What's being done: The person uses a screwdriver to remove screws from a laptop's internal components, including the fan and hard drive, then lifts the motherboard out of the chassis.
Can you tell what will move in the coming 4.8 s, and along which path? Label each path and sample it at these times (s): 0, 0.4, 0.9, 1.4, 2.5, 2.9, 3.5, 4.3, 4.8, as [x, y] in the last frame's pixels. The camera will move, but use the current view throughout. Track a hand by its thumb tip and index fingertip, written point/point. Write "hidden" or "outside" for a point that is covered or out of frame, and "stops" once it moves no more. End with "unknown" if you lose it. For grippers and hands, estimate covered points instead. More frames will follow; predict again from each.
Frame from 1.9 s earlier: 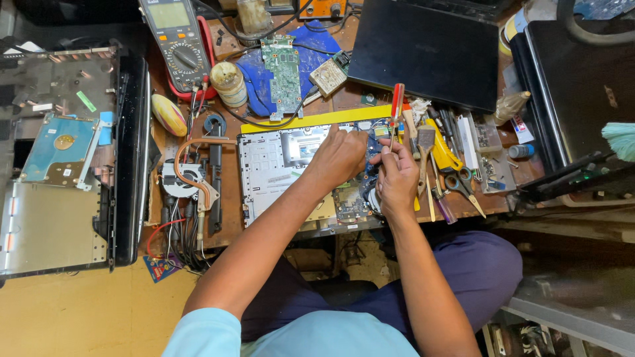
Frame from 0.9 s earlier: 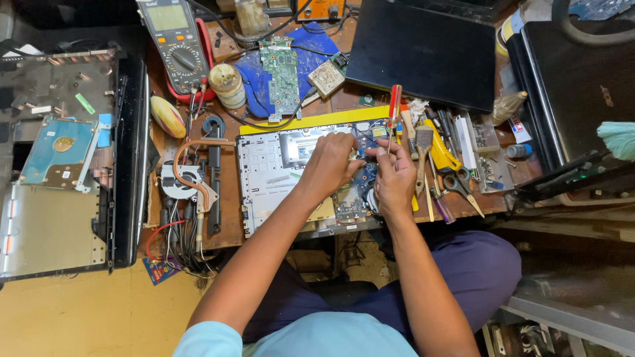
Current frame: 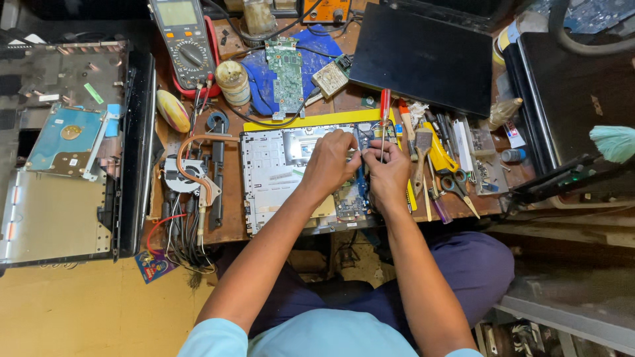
red-handled screwdriver: [384, 122] [376, 117] [352, 119] [412, 122] [383, 126] [359, 167] [369, 159] [340, 197] [337, 200]
left hand: [359, 153]/[355, 149] [351, 148]/[355, 143] [230, 162]/[230, 165] [237, 159]/[239, 157] [323, 192]/[319, 191] [323, 194]/[318, 192] [361, 220]/[354, 219] [357, 220]/[349, 223] [353, 222]/[351, 222]
right hand: [364, 151]/[371, 143] [356, 147]/[365, 139] [347, 150]/[344, 147] [406, 149]/[400, 139] [374, 166]/[375, 151] [375, 192]/[371, 185] [381, 188]/[377, 182] [364, 215]/[360, 210] [360, 219]/[357, 215]

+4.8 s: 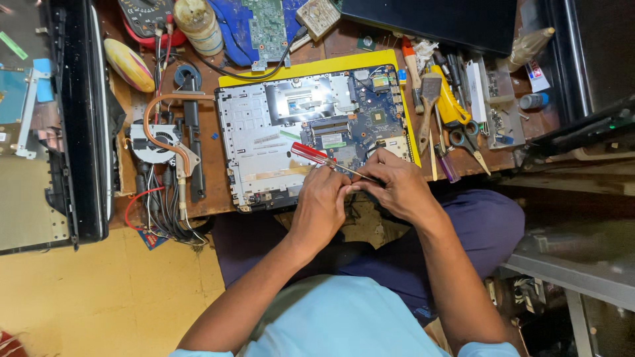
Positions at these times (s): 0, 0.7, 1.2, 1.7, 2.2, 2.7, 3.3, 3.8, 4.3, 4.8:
red-handled screwdriver: [331, 164] [331, 162] [332, 163] [369, 130] [429, 99] [394, 120] [358, 132] [360, 132] [349, 140] [364, 132]
left hand: [349, 188]/[347, 188] [348, 183]/[344, 190] [348, 183]/[345, 190] [347, 200]/[348, 200] [295, 132]/[301, 124] [293, 136]/[304, 129] [290, 137]/[300, 123] [343, 155]/[345, 156] [341, 156]/[347, 157] [339, 173]/[327, 144]
right hand: [358, 185]/[353, 180] [358, 179]/[359, 183] [358, 182]/[358, 185] [375, 160]/[372, 163] [427, 138]/[407, 140] [354, 141]/[362, 137] [333, 146]/[333, 146] [400, 126]/[362, 114] [388, 111]/[338, 139] [338, 148]/[330, 141]

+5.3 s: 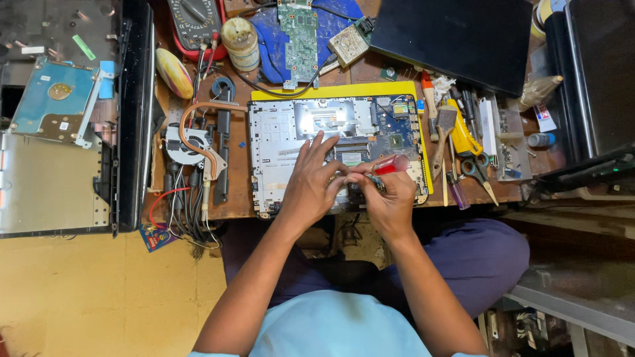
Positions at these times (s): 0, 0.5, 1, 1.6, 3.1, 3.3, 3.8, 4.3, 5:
red-handled screwdriver: [375, 170] [374, 150] [373, 158] [434, 130] [384, 157] [374, 165] [367, 171] [438, 146] [454, 128]
left hand: [346, 180]/[346, 176] [344, 178]/[345, 173] [348, 179]/[346, 174] [351, 177]/[348, 173] [344, 179]/[343, 177] [344, 179]/[344, 176] [343, 180]/[342, 177] [347, 175]/[348, 172] [362, 164]/[367, 160]
right hand: [352, 172]/[351, 168] [355, 164]/[349, 155] [355, 166]/[356, 164] [395, 149]/[391, 138] [368, 165]/[357, 159] [356, 170]/[353, 164] [350, 173]/[351, 170] [396, 157]/[391, 146] [421, 145]/[415, 141]

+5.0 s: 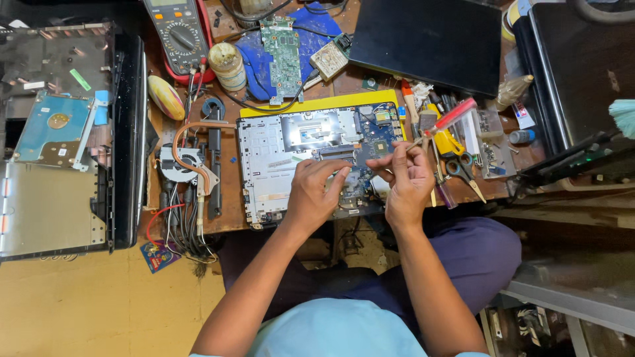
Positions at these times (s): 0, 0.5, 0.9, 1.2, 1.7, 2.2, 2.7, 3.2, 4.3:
red-handled screwdriver: [431, 131] [400, 89] [399, 87] [398, 85] [397, 81] [394, 81] [390, 82] [380, 75] [389, 74]
left hand: [347, 171]/[352, 167] [374, 123]/[373, 120] [373, 121]/[372, 124] [375, 118]/[374, 121] [373, 117]/[372, 123] [375, 119]/[372, 123] [376, 123]/[374, 121] [371, 114]/[370, 118] [350, 101]/[351, 103]
right hand: [402, 149]/[396, 146] [392, 110]/[396, 112] [393, 115]/[394, 117] [393, 113]/[393, 116] [393, 112]/[396, 122] [392, 115]/[396, 126] [396, 116]/[404, 124] [386, 95]/[383, 103] [393, 99]/[397, 99]

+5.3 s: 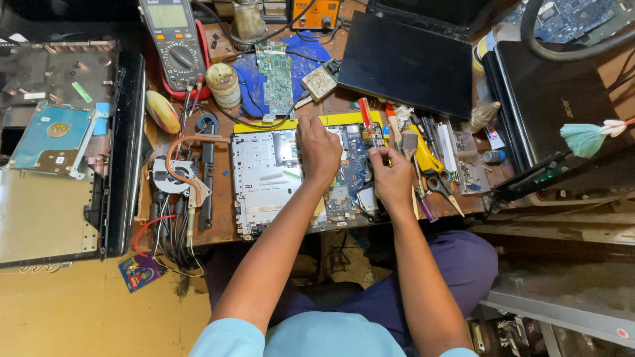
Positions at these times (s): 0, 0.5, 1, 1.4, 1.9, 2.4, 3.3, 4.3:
red-handled screwdriver: [369, 129] [399, 121] [279, 154] [268, 158] stops
left hand: [325, 133]/[326, 131] [313, 130]/[305, 119] [261, 159]/[261, 150] [302, 166]/[305, 160] [310, 177]/[303, 178] [317, 168]/[304, 167] [308, 167]/[308, 166] [324, 175]/[306, 159]
right hand: [371, 149]/[369, 152] [394, 150]/[392, 139] [288, 184]/[289, 169] [290, 214]/[290, 205] [344, 198]/[371, 180] [327, 212]/[363, 183] [353, 194]/[363, 184] [363, 121]/[363, 118]

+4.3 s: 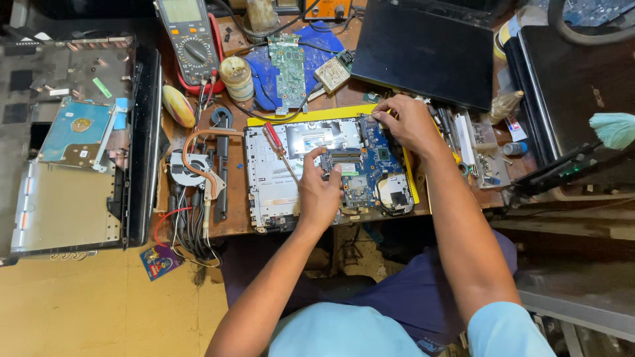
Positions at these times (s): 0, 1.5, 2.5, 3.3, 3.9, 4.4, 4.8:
blue laptop motherboard: [370, 162] [370, 160] [365, 144] [366, 174] [363, 186] [353, 182] [358, 184]
left hand: [337, 169]/[319, 152] [344, 177]/[316, 172] [332, 153]/[327, 142] [324, 183]/[324, 184] [327, 194]/[306, 183] [318, 190]/[297, 175] [325, 191]/[306, 176]
right hand: [377, 113]/[377, 110] [394, 191]/[393, 184] [382, 171]/[390, 161] [413, 149]/[403, 143] [373, 140]/[370, 135] [360, 128]/[359, 126] [366, 115]/[366, 112]

